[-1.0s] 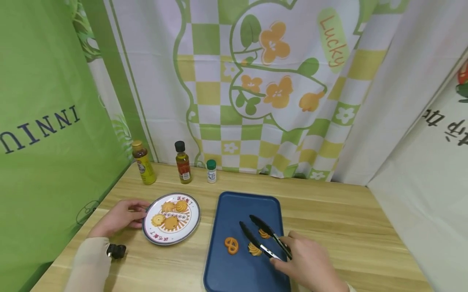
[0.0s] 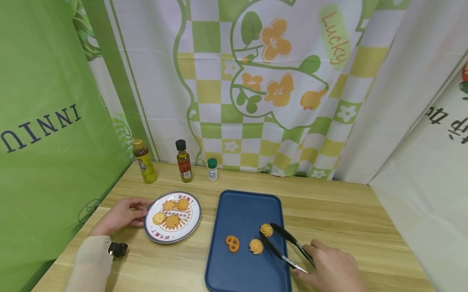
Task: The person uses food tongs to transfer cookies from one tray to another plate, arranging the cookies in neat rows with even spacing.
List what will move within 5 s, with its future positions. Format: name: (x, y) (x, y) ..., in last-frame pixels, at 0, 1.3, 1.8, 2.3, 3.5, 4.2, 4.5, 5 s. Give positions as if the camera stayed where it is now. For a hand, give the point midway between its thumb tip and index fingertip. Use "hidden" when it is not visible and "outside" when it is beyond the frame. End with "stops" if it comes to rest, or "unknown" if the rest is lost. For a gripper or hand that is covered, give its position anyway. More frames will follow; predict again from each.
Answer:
black and steel food tongs: (296, 256) (295, 252) (290, 247) (266, 240) (215, 229) (214, 229) (219, 223) (244, 232)
round swirl cookie: (266, 230) (267, 227) (261, 222) (236, 216) (188, 213) stops
right hand: (300, 262) (298, 254) (293, 250) (270, 242) (221, 230) (221, 231) (225, 224) (248, 232)

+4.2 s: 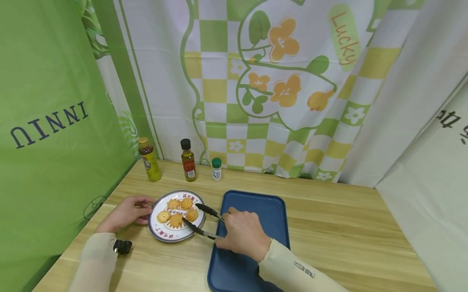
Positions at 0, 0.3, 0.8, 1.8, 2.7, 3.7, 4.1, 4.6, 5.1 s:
black and steel food tongs: (217, 229) (222, 224) (247, 233) (266, 268) (265, 268) (242, 250) (217, 244) (197, 243) (193, 243)
pretzel-shaped cookie: (236, 244) (236, 244) (236, 244) (236, 244) (234, 246) (210, 229) (186, 227) (170, 229) (167, 230)
right hand: (224, 231) (228, 225) (251, 234) (271, 271) (270, 273) (245, 252) (222, 245) (205, 247) (200, 245)

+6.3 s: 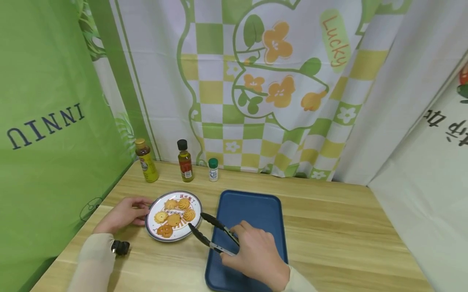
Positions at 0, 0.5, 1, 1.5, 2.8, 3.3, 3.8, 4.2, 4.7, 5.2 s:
black and steel food tongs: (225, 243) (248, 248) (270, 259) (283, 267) (284, 268) (266, 252) (242, 245) (224, 246) (212, 241) (212, 243)
round swirl cookie: (256, 245) (256, 245) (256, 245) (256, 245) (254, 239) (237, 226) (212, 223) (194, 227) (183, 225) (182, 227)
right hand: (229, 243) (250, 250) (271, 262) (286, 271) (286, 269) (269, 254) (244, 246) (228, 247) (216, 240) (217, 242)

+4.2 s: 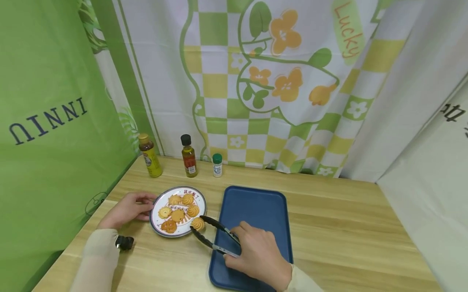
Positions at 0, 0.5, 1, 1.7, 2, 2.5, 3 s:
black and steel food tongs: (228, 244) (215, 239) (215, 240) (241, 229) (268, 223) (310, 226) (328, 238)
round swirl cookie: (197, 224) (187, 221) stops
right hand: (232, 244) (220, 238) (221, 239) (246, 232) (270, 223) (311, 222) (329, 236)

